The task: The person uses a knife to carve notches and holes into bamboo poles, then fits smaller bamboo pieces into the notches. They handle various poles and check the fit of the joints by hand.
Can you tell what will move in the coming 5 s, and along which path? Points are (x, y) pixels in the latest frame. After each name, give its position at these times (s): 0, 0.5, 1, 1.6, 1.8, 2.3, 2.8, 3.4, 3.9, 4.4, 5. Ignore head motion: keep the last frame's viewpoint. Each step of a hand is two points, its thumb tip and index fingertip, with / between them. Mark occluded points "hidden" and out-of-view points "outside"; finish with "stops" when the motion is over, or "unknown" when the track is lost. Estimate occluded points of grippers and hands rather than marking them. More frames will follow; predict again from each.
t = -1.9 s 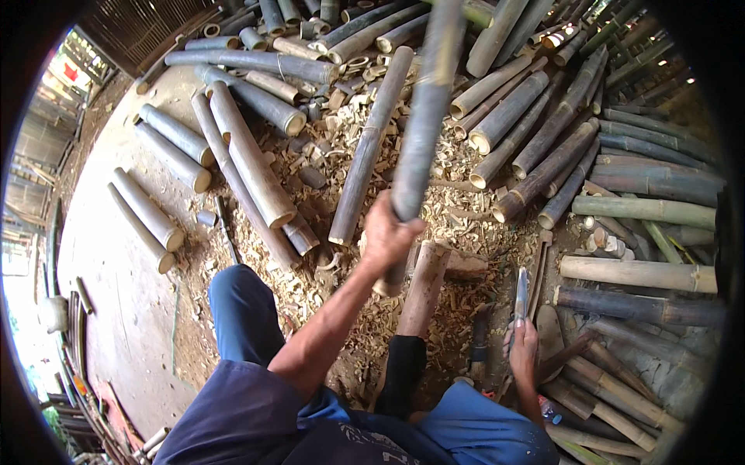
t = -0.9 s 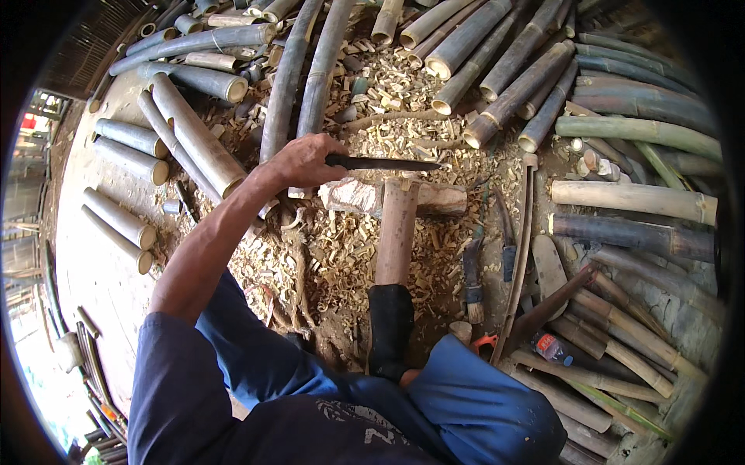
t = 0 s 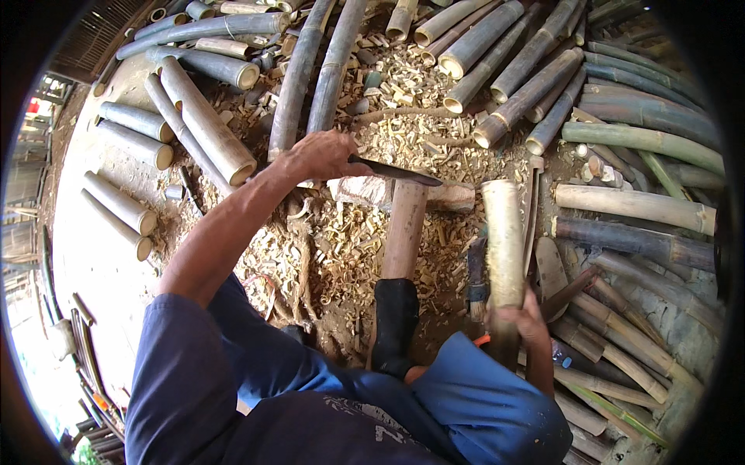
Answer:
dark-handled knife: (382, 170) (392, 170) (390, 169) (390, 172) (374, 173) (375, 177) (384, 187) (366, 224) stops
thick pale bamboo mallet: (505, 270) (480, 194) (475, 177) (471, 215) (622, 127) (511, 169) (523, 225) (495, 216) (474, 216) (461, 234) (457, 236)
left hand: (370, 175)/(345, 163) (376, 178)/(345, 165) (378, 175)/(345, 162) (372, 185)/(339, 173) (362, 183)/(329, 168) (358, 187)/(335, 185) (349, 177)/(338, 174) (333, 220)/(335, 212) (335, 220)/(334, 214) (329, 215)/(329, 216) (328, 213)/(328, 211)
right hand: (495, 312)/(503, 275) (481, 231)/(499, 190) (493, 196)/(508, 164) (464, 235)/(469, 193) (603, 162)/(592, 117) (509, 206)/(501, 167) (520, 244)/(503, 235) (484, 256)/(493, 236) (473, 267)/(486, 228) (492, 240)/(478, 208) (480, 244)/(474, 226)

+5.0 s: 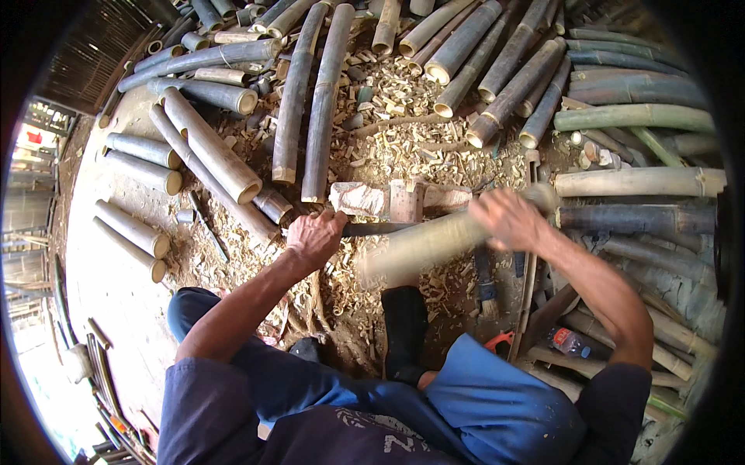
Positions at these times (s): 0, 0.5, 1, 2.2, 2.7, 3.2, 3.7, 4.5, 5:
dark-handled knife: (367, 229) (365, 228) (368, 218) (351, 232) (379, 180) (377, 182) (373, 182) (378, 183) (377, 189)
thick pale bamboo mallet: (456, 234) (433, 294) (460, 221) (463, 229) (515, 183) (507, 178) (503, 113) (447, 191) (434, 196)
left hand: (331, 226)/(331, 224) (331, 226)/(331, 220) (332, 223)/(332, 219) (353, 237)/(347, 221) (365, 183)/(349, 179) (367, 187)/(346, 185) (362, 190)/(342, 182) (370, 190)/(334, 184) (369, 194)/(339, 192)
right hand: (480, 239)/(472, 222) (476, 261)/(466, 242) (486, 232)/(483, 208) (502, 239)/(501, 202) (506, 232)/(512, 203) (500, 231)/(511, 196) (495, 171)/(502, 115) (464, 223)/(466, 185) (442, 227)/(453, 179)

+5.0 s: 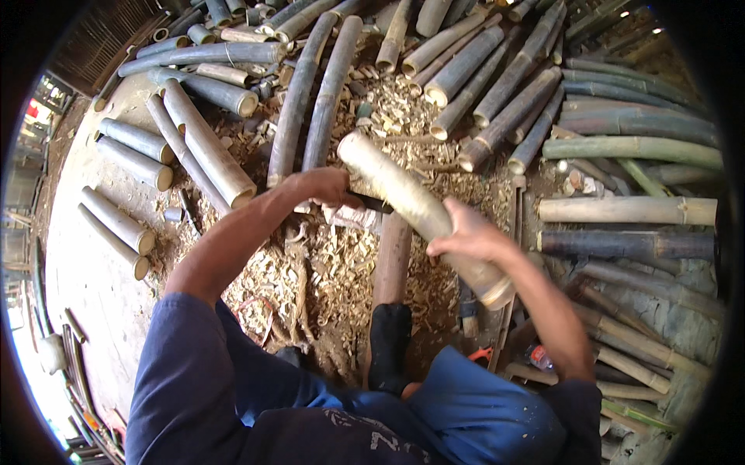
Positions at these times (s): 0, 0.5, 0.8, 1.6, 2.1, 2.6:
dark-handled knife: (370, 202) (372, 204) (383, 213) (362, 245) stops
thick pale bamboo mallet: (427, 214) (492, 207) (496, 224) (480, 215) (464, 221) (441, 230)
left hand: (362, 206)/(332, 201) (357, 212)/(336, 202) (349, 219)/(342, 201) (336, 250)/(326, 237) (336, 246)/(328, 238) (337, 244)/(327, 239)
right hand: (434, 244)/(446, 199) (486, 241)/(484, 214) (487, 247)/(489, 231) (471, 251)/(479, 222) (461, 261)/(474, 223) (459, 274)/(473, 230)

